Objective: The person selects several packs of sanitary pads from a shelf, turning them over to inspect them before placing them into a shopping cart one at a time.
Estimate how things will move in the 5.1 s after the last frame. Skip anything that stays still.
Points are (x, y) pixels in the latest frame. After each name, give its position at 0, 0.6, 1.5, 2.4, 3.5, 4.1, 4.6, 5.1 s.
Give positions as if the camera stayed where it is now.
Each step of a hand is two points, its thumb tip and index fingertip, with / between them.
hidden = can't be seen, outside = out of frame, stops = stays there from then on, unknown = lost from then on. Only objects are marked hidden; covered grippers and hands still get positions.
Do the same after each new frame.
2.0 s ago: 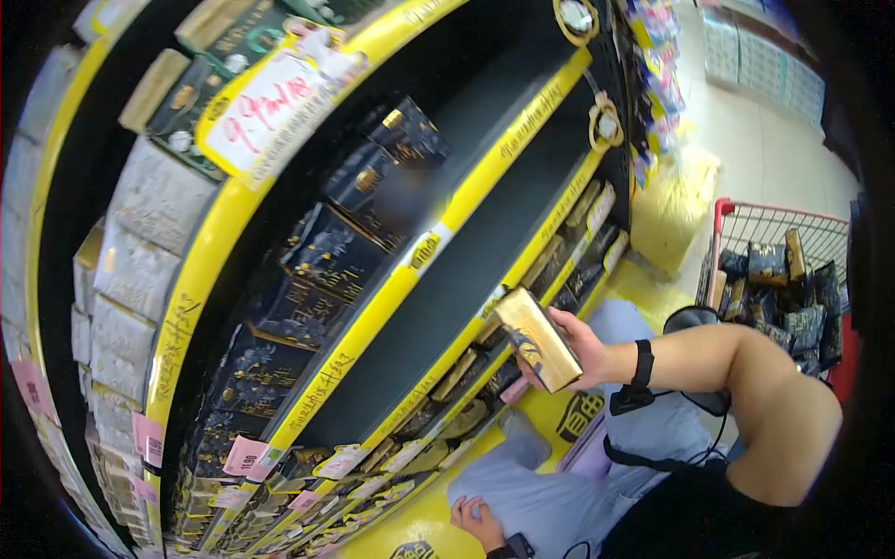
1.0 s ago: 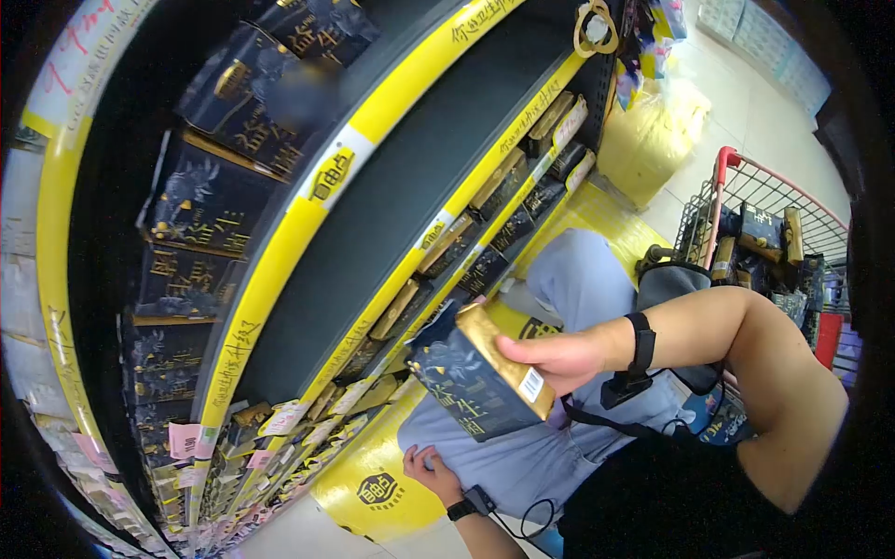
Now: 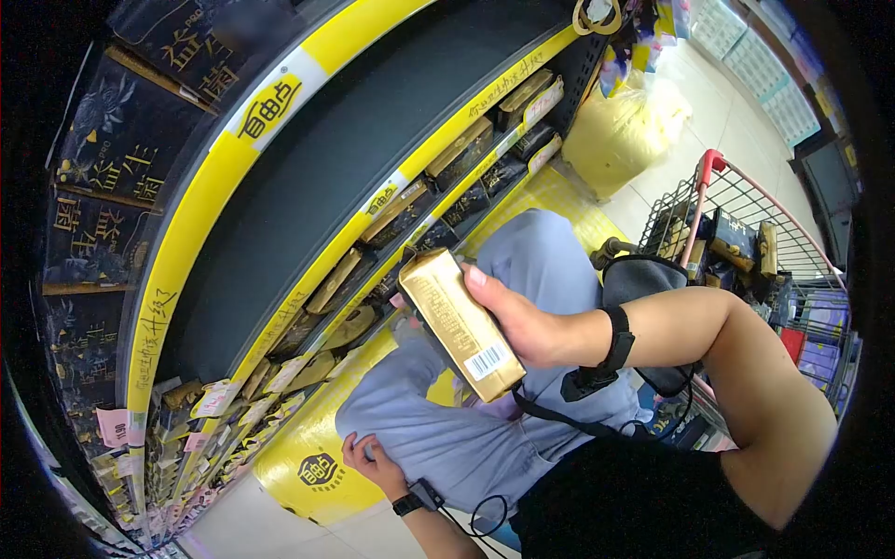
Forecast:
navy and gold sanitary pad pack: (460, 324) (474, 332) (469, 353) (464, 349) (461, 336) (451, 332) (431, 331) (508, 312)
right hand: (467, 266)/(414, 280) (472, 251)/(418, 303) (460, 265)/(424, 309) (452, 261)/(405, 303) (459, 250)/(407, 300) (453, 257)/(410, 292) (430, 313)/(409, 305) (507, 232)/(413, 338)

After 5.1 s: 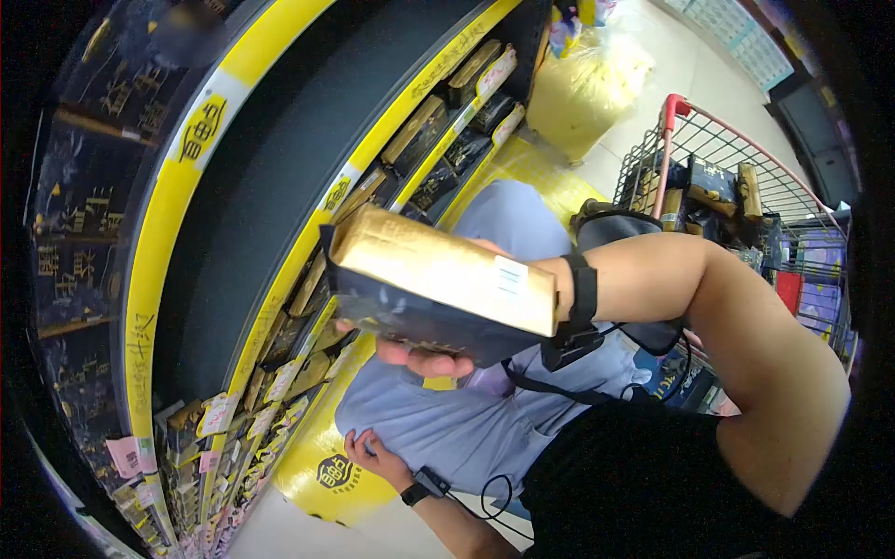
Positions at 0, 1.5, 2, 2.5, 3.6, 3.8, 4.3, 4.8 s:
navy and gold sanitary pad pack: hidden outside hidden hidden (446, 283) (449, 285) (444, 291) (444, 292)

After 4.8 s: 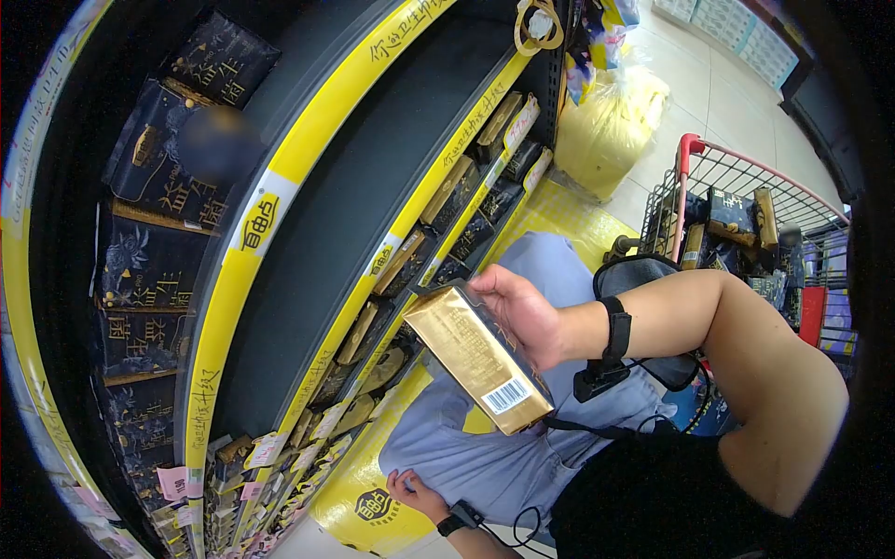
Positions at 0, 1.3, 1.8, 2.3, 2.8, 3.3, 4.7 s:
navy and gold sanitary pad pack: (478, 356) (482, 352) (482, 350) (479, 341) (471, 351) (474, 357) (475, 324)
right hand: (470, 278)/(429, 322) (469, 268)/(424, 313) (467, 260)/(422, 307) (484, 240)/(423, 300) (479, 288)/(424, 318) (478, 302)/(428, 325) (476, 245)/(421, 307)

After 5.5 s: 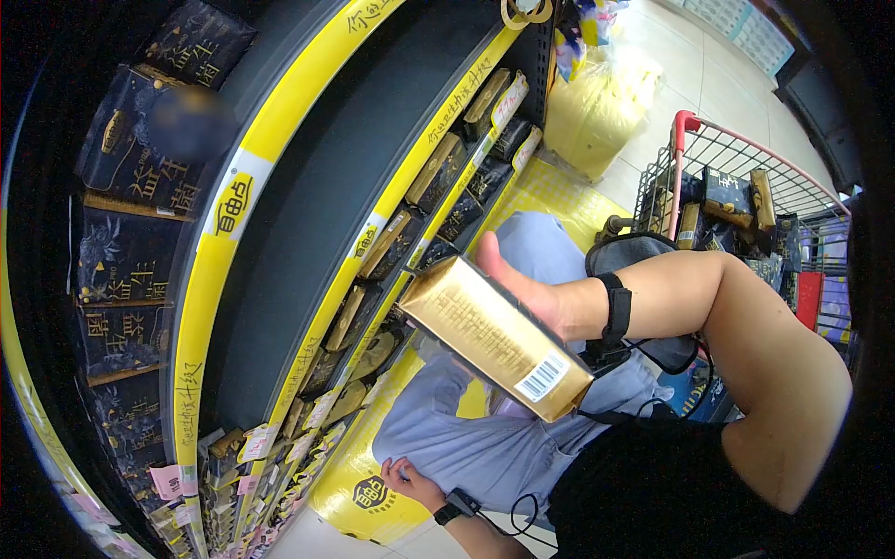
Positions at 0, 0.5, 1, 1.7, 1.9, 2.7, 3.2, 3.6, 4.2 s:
navy and gold sanitary pad pack: (494, 338) (507, 304) (466, 349) (486, 321) (497, 315) (498, 321) (517, 312) (524, 306) (519, 302)
right hand: (476, 233)/(411, 318) (480, 215)/(442, 292) (458, 228)/(411, 328) (460, 230)/(419, 321) (462, 235)/(424, 306) (455, 237)/(432, 312) (462, 236)/(440, 292) (464, 285)/(461, 321) (453, 269)/(456, 315)

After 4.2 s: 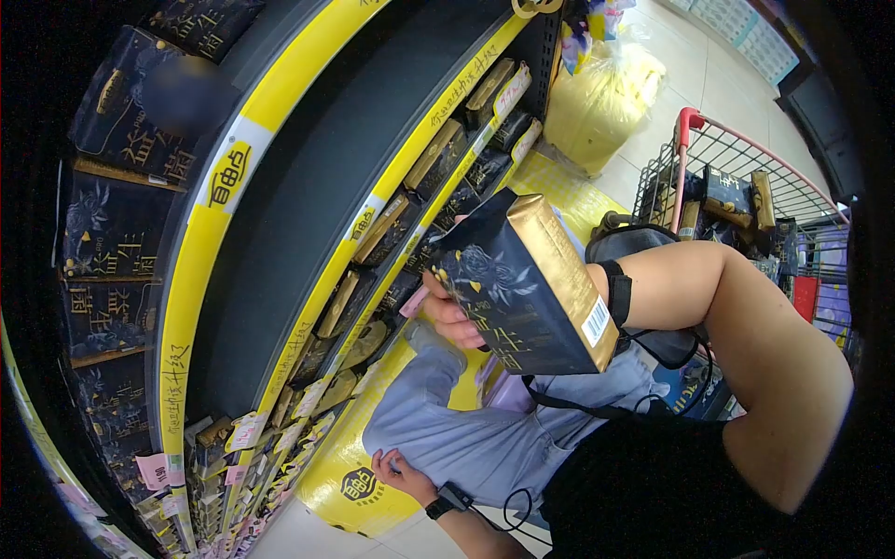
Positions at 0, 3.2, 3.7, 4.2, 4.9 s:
navy and gold sanitary pad pack: (526, 285) hidden hidden hidden (700, 194)
navy and gold sanitary pad pack: (207, 24) hidden hidden hidden (446, 374)

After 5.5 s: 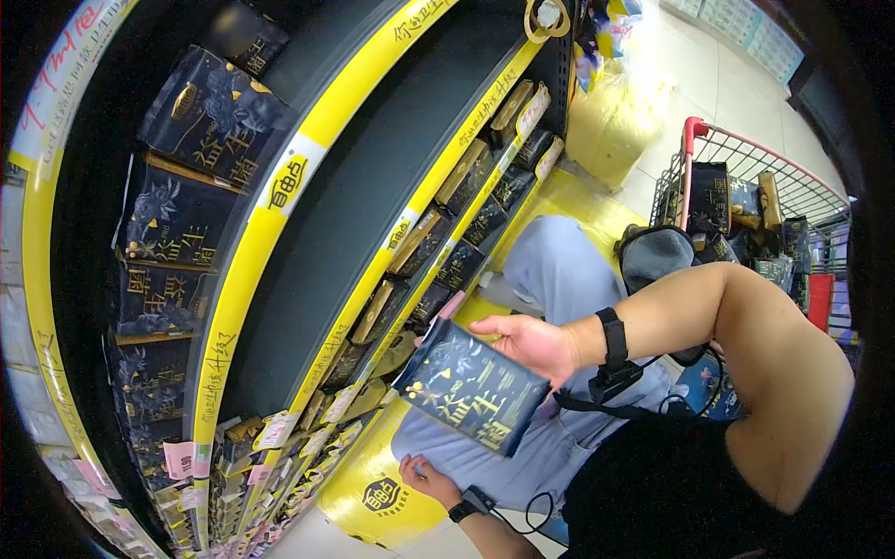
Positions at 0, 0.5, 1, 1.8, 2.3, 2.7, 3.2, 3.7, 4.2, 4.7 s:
navy and gold sanitary pad pack: (470, 386) (512, 419) (559, 462) (466, 408) (474, 413) (466, 374) (469, 366) (467, 352) (460, 337) (483, 373)
right hand: (469, 320)/(436, 372) (476, 360)/(438, 376) (480, 394)/(481, 448) (480, 368)/(437, 371) (477, 359)/(450, 393) (475, 326)/(439, 361) (483, 324)/(443, 361) (480, 310)/(436, 345) (482, 297)/(438, 342) (505, 361)/(441, 363)

